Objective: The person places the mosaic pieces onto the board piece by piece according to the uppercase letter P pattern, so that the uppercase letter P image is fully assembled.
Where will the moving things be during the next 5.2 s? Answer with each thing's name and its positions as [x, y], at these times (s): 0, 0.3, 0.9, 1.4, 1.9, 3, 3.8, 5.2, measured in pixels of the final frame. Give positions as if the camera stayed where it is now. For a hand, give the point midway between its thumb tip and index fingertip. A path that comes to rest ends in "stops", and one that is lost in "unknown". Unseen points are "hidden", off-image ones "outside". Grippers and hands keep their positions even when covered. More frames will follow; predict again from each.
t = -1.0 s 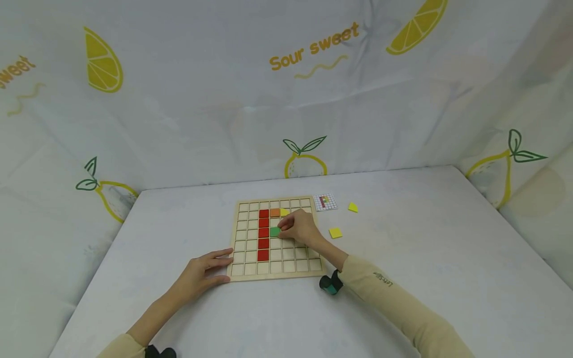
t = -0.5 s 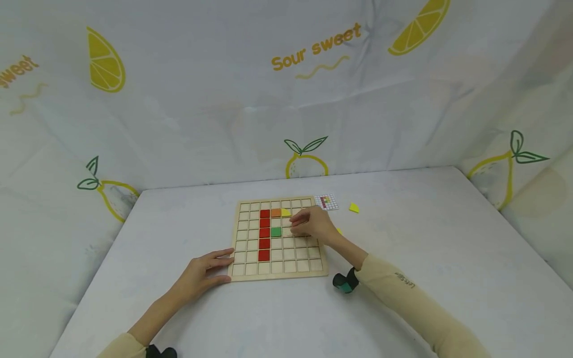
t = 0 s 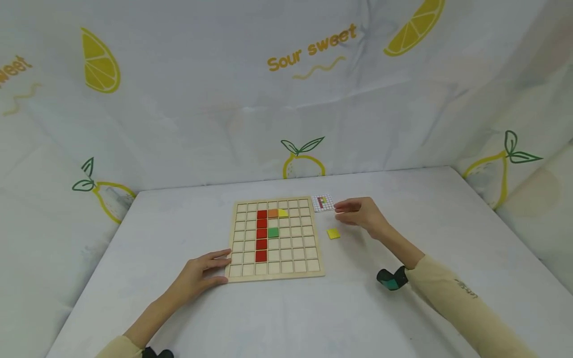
yellow quarter-circle tile: [351, 208] [351, 208] [351, 208] [349, 208] [352, 204] [353, 211] [325, 222] [285, 230]
right hand: [343, 212] [361, 206] [361, 205] [357, 209] [361, 206] [362, 213] [333, 224] [295, 232]

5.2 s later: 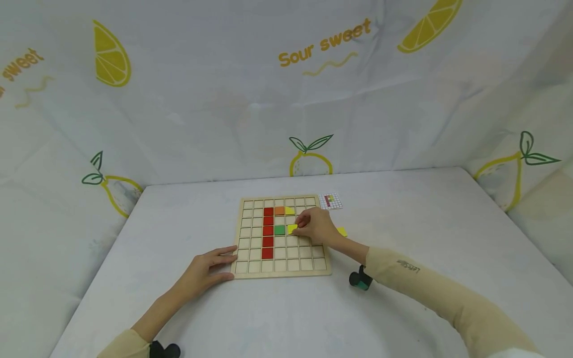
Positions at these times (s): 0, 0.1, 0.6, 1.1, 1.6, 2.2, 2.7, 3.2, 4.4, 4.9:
yellow square tile: [343, 232] [343, 232] [343, 232] [343, 232] [343, 232] [343, 232] [343, 232] [342, 233] [340, 217] [319, 215]
right hand: [302, 231] [302, 230] [300, 230] [301, 230] [314, 221] [353, 224] [353, 233] [352, 234] [350, 218] [330, 216]

